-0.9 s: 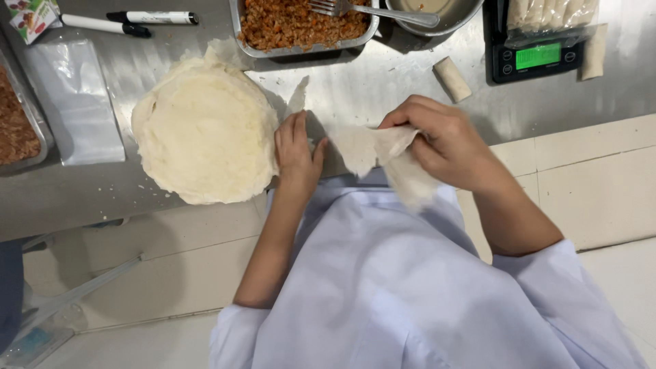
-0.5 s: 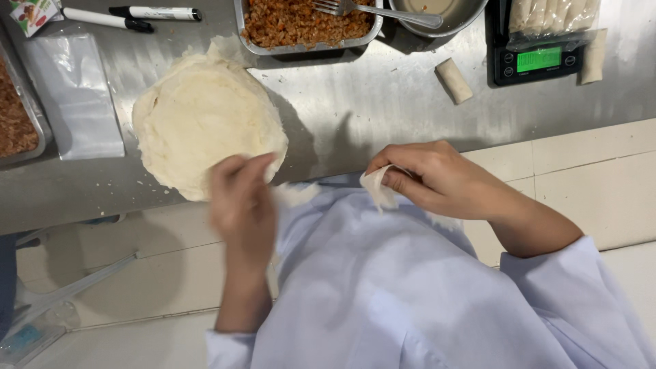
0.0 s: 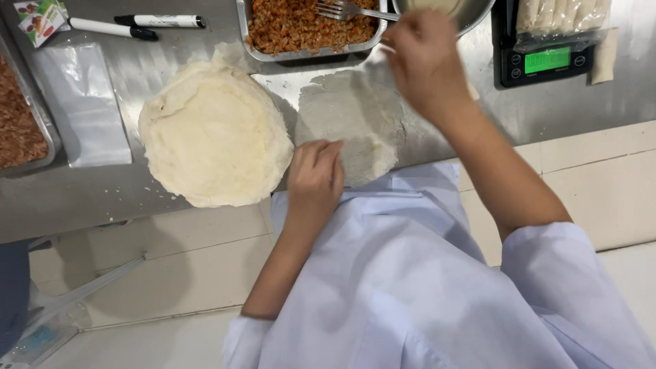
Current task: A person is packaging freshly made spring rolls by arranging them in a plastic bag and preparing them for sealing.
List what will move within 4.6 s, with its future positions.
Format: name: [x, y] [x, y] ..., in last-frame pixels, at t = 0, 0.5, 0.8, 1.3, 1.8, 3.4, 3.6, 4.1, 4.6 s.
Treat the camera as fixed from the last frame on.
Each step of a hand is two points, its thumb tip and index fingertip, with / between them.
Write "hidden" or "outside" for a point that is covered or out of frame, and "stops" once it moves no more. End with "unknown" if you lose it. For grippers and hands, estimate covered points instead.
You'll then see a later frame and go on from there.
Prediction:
thin spring roll wrapper: [348, 125] [345, 118] [350, 119] [336, 111] [336, 111] [350, 128] [342, 122] [346, 128] [338, 129]
metal fork: [377, 14] outside [328, 7] [325, 21] [338, 23] [374, 23] [385, 21] stops
left hand: [333, 150]/[338, 138] [361, 125]/[357, 116] [348, 139]/[352, 119] [314, 99]/[282, 68] [327, 108]/[304, 76] [336, 146]/[335, 143] [335, 142]/[325, 131] [326, 146]/[322, 143] [345, 151]/[348, 147]
right hand: [380, 46]/[386, 37] outside [358, 7]/[337, 8] [341, 23]/[329, 25] [366, 28]/[357, 26] [395, 21]/[394, 25] [346, 162]/[339, 144] [366, 134]/[362, 132] [347, 156]/[348, 152]

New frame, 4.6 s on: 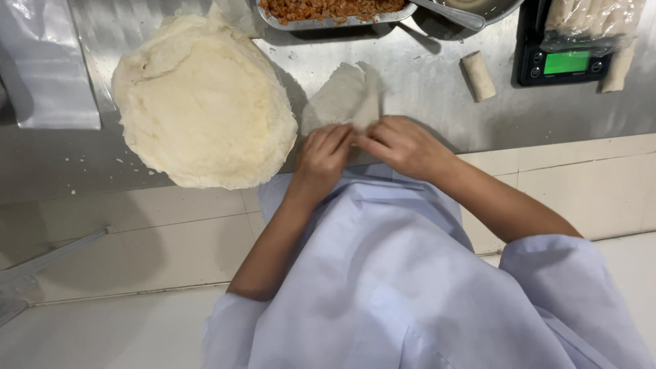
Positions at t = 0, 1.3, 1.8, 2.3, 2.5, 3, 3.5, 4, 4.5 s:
thin spring roll wrapper: [348, 115] [350, 100] [344, 93] [356, 110] [373, 118] [367, 114] [347, 106] [352, 115] [355, 121]
left hand: [354, 139]/[357, 135] [349, 129]/[345, 117] [346, 112]/[334, 98] [368, 108]/[371, 92] [375, 114]/[386, 109] [366, 104]/[374, 89] [342, 95]/[350, 78] [342, 116]/[341, 105] [353, 136]/[354, 117]
right hand: [357, 145]/[358, 141] [355, 120]/[360, 116] [351, 107]/[343, 100] [371, 124]/[365, 105] [477, 56]/[481, 51] [447, 91]/[435, 72] [371, 133]/[372, 105] [364, 99]/[369, 108] [372, 117]/[369, 115]

